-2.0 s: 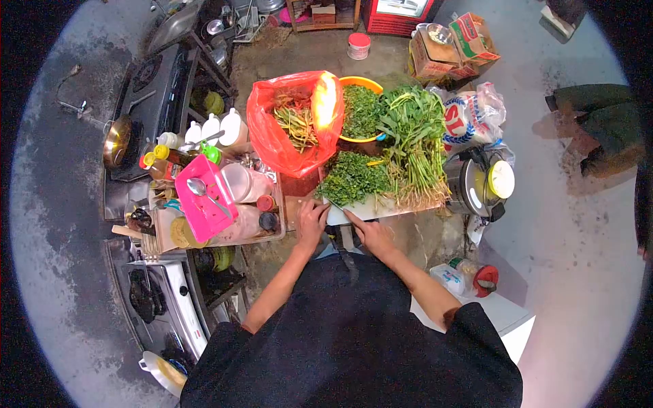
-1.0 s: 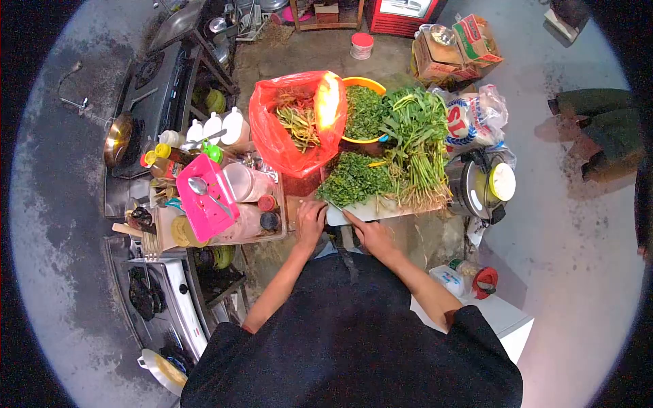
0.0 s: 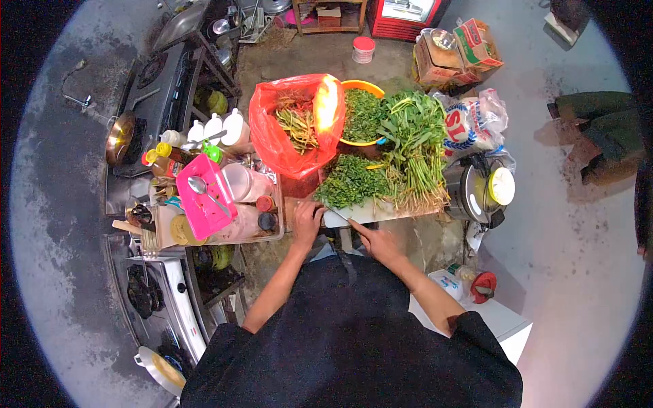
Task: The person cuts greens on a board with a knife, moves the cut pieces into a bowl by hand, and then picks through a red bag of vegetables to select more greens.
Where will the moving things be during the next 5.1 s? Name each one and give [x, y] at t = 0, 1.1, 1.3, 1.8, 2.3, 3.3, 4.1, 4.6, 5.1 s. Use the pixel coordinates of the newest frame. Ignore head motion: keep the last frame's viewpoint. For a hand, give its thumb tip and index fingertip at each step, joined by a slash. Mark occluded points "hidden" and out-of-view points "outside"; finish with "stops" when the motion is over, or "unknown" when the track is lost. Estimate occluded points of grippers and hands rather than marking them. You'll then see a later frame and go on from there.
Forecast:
black-handled kitchen knife: [346, 218] [375, 185] [368, 180] [359, 179] [361, 187] stops
small bunch of green stalks: [318, 206] hidden hidden hidden hidden [339, 184] [328, 152] [291, 128] hidden
left hand: [324, 206]/[319, 205] [325, 196]/[317, 201] [325, 198]/[317, 203] [325, 199]/[318, 203] [325, 200]/[317, 203] [349, 188]/[347, 185] [340, 151]/[340, 149] [300, 128]/[287, 126] [317, 181]/[316, 183]
right hand: [360, 235]/[349, 216] [382, 196]/[386, 182] [366, 192]/[374, 179] [362, 189]/[369, 180] [379, 166]/[380, 161] [390, 177]/[392, 169] [373, 184]/[374, 174] [381, 201]/[391, 193] [381, 203]/[388, 194]

